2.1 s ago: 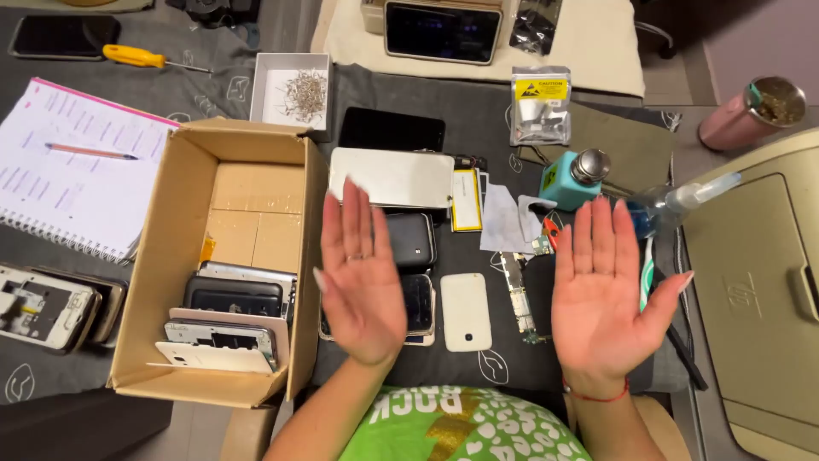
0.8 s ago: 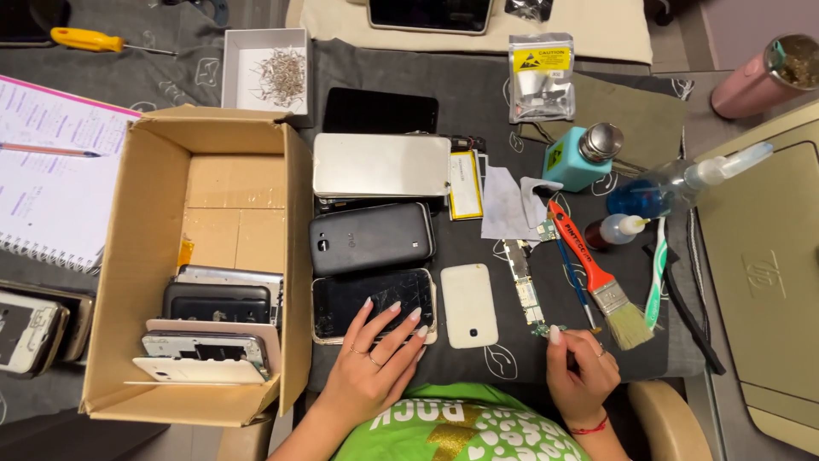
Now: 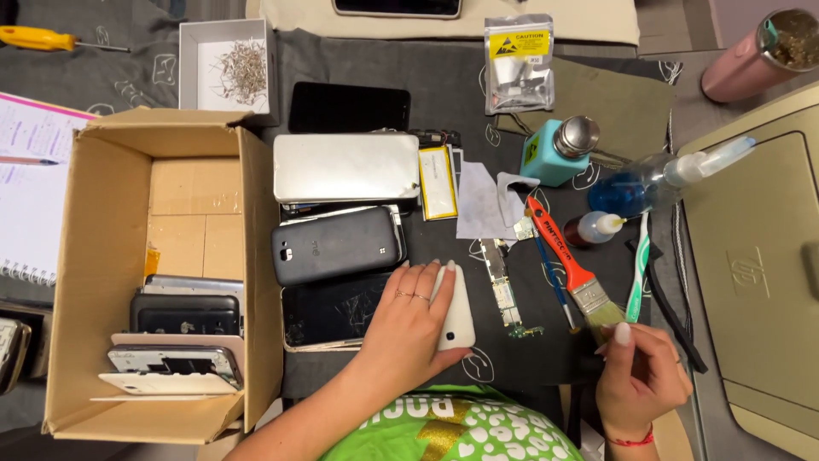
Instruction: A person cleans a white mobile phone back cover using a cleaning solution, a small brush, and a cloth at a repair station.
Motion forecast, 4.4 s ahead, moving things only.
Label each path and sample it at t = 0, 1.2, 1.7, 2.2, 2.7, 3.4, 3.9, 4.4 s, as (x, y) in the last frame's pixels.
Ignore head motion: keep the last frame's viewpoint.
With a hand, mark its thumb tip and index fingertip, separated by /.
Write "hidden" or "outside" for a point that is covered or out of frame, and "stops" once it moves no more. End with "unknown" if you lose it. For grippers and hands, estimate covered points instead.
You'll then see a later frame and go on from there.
white phone with back cover: (456, 310) (452, 299) (456, 308) (465, 299) (473, 304) stops
small dropper bottle with dark liquid: (592, 229) (596, 231) (539, 310) (534, 327) (569, 312) (550, 279) stops
left hand: (472, 355)/(452, 271) (450, 343)/(432, 293) (469, 364)/(440, 289) (470, 332)/(444, 267) (477, 312)/(452, 272) (468, 315)/(469, 271) stops
right hand: (624, 325)/(614, 334) (575, 237)/(606, 235) (534, 321)/(534, 308) (524, 342)/(539, 316) (573, 331)/(577, 297) (558, 273)/(539, 272) (546, 284)/(537, 278) (548, 282)/(538, 276)

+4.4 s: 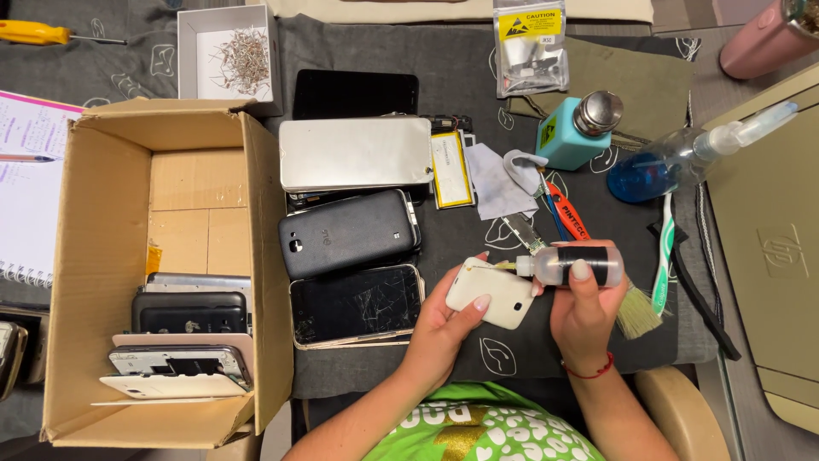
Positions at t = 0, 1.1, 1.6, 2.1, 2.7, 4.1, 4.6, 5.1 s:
small dropper bottle with dark liquid: (573, 266) (622, 205) (611, 201) stops
thin blue double-ended brush: (557, 218) (557, 218) (557, 218) (599, 218) (602, 287) (544, 278) stops
right hand: (574, 264)/(561, 259) (596, 214)/(633, 188) (562, 258)/(580, 256) (589, 243)/(592, 245) (546, 267)/(510, 260) (489, 278)/(488, 296) (486, 275)/(486, 293) (494, 268)/(493, 290)

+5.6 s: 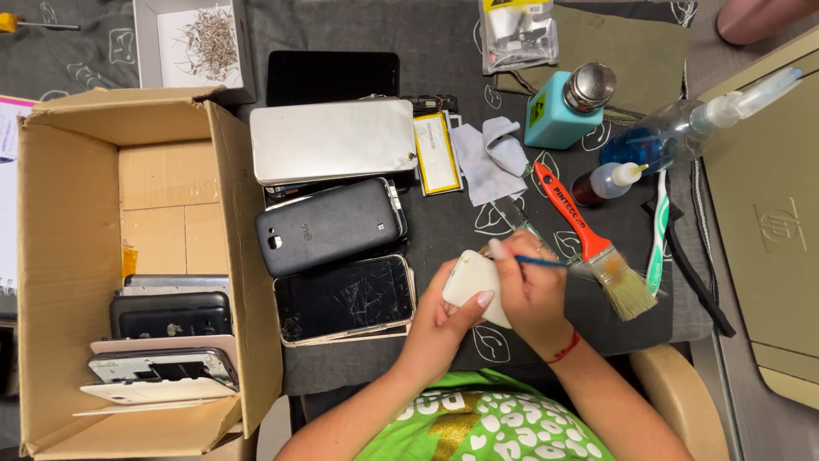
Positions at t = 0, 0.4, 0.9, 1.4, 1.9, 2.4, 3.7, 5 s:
white phone with back cover: (475, 284) (472, 283) (472, 284) (470, 282) (470, 300) (475, 306) (466, 304) (474, 311)
thin blue double-ended brush: (544, 262) (559, 269) (550, 261) (550, 266) (607, 279) (605, 292) (549, 309) (570, 303)
left hand: (488, 296)/(480, 265) (486, 294)/(481, 262) (487, 293)/(483, 261) (486, 292)/(482, 263) (487, 304)/(477, 259) (489, 309)/(476, 266) (482, 312)/(467, 267) (489, 312)/(475, 273)
right hand: (498, 245)/(495, 261) (498, 255)/(491, 270) (499, 250)/(501, 270) (495, 252)/(488, 265) (535, 284)/(517, 279) (530, 279)/(516, 285) (489, 298)/(486, 304) (496, 300)/(490, 297)

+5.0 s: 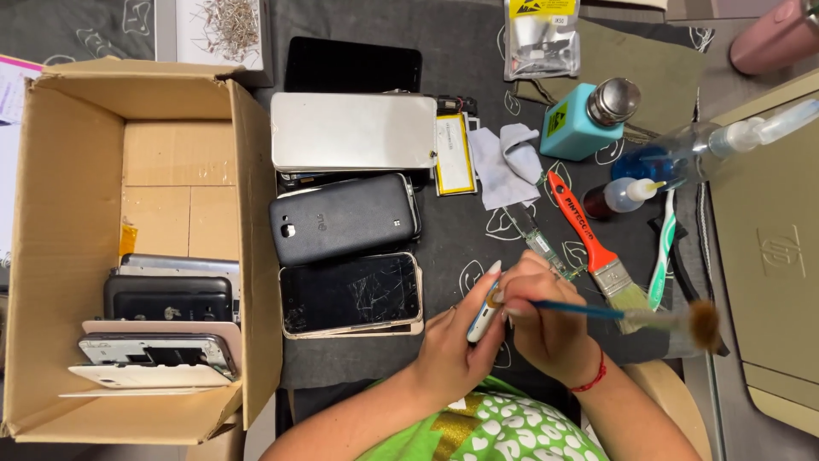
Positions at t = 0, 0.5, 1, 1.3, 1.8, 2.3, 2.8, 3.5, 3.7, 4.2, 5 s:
white phone with back cover: (485, 314) (485, 312) (483, 312) (484, 311) (484, 311) (481, 313) (483, 312) (477, 313) (485, 308) (480, 304) (479, 298)
thin blue double-ended brush: (589, 311) (586, 318) (581, 306) (581, 306) (582, 305) (568, 314) (585, 292) (571, 282) (628, 238) (615, 271) (597, 276)
left hand: (499, 316)/(490, 275) (498, 316)/(490, 274) (500, 314)/(490, 271) (500, 316)/(491, 272) (498, 317)/(492, 273) (495, 319)/(489, 275) (500, 317)/(492, 275) (495, 318)/(487, 274) (501, 314)/(496, 272) (497, 312)/(485, 267) (497, 316)/(474, 255)
right hand: (515, 304)/(506, 301) (515, 300)/(510, 302) (512, 290)/(507, 296) (512, 297)/(508, 300) (513, 291)/(506, 294) (504, 306)/(504, 306) (517, 290)/(508, 291) (509, 290)/(495, 300) (576, 250)/(548, 262) (535, 274)/(517, 275) (515, 263)/(502, 266)

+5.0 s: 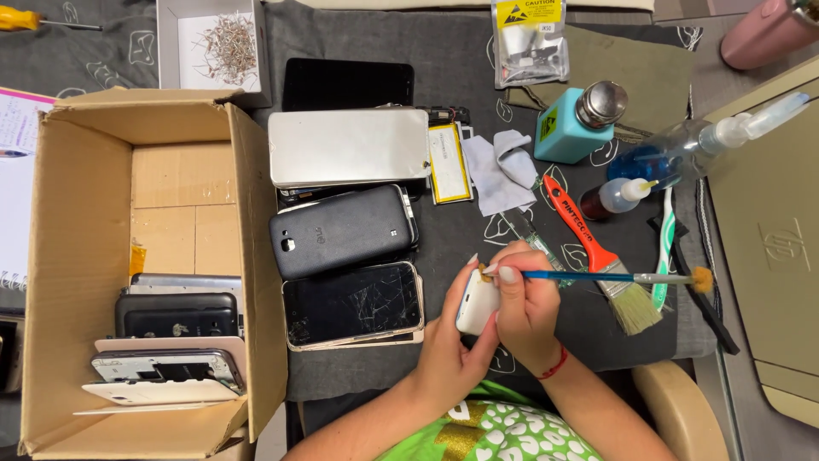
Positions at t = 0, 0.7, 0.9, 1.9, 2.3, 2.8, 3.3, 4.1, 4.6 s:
white phone with back cover: (477, 303) (475, 302) (474, 303) (477, 304) (476, 304) (475, 304) (472, 301) (504, 314) (491, 311)
thin blue double-ended brush: (591, 277) (582, 287) (580, 290) (580, 254) (566, 262) (560, 265) (558, 269) (702, 305) (650, 269)
left hand: (495, 321)/(471, 261) (495, 319)/(470, 261) (494, 319)/(470, 261) (495, 319)/(474, 262) (496, 321)/(474, 265) (495, 319)/(472, 263) (492, 319)/(473, 262) (506, 324)/(496, 276) (493, 300)/(491, 242)
right hand: (509, 268)/(497, 271) (504, 280)/(491, 286) (500, 285)/(488, 289) (500, 268)/(491, 272) (491, 276)/(488, 286) (489, 275)/(485, 282) (485, 276)/(481, 286) (608, 259)/(603, 257) (627, 223)/(660, 201)

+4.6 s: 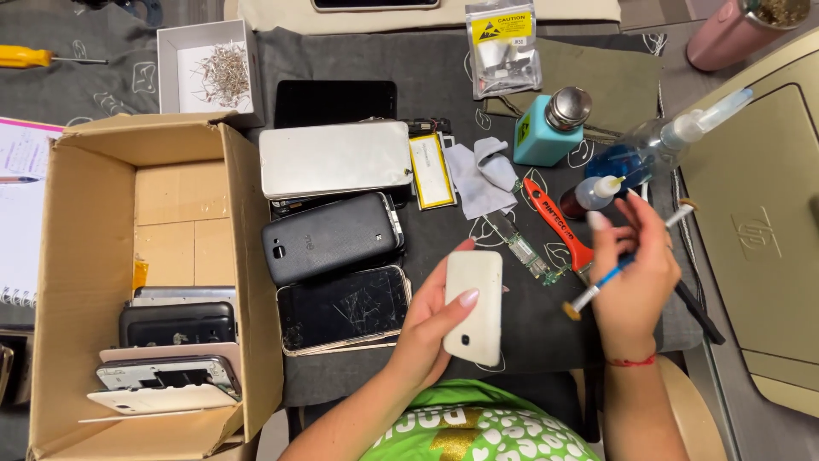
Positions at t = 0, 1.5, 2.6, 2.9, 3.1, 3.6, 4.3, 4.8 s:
white phone with back cover: (473, 307) (476, 290) (470, 292) (469, 293) (466, 295) (469, 296) stops
small dropper bottle with dark liquid: (590, 196) (585, 279) (569, 297) (595, 239) (604, 215) (599, 207) stops
thin blue double-ended brush: (624, 261) (655, 307) (647, 320) (651, 279) (640, 258) (635, 244) (622, 322) (532, 239)
left hand: (473, 296)/(473, 242) (438, 272)/(449, 224) (440, 266)/(471, 235) (437, 265)/(473, 234) (437, 268)/(479, 241) (438, 264)/(483, 243) (466, 301)/(446, 247) (492, 373)/(510, 359)
right hand: (600, 218)/(629, 196) (611, 295)/(599, 259) (568, 295)/(571, 282) (607, 258)/(612, 210) (593, 235)/(629, 201) (587, 211)/(640, 193) (578, 276)/(565, 253) (487, 261)/(495, 273)

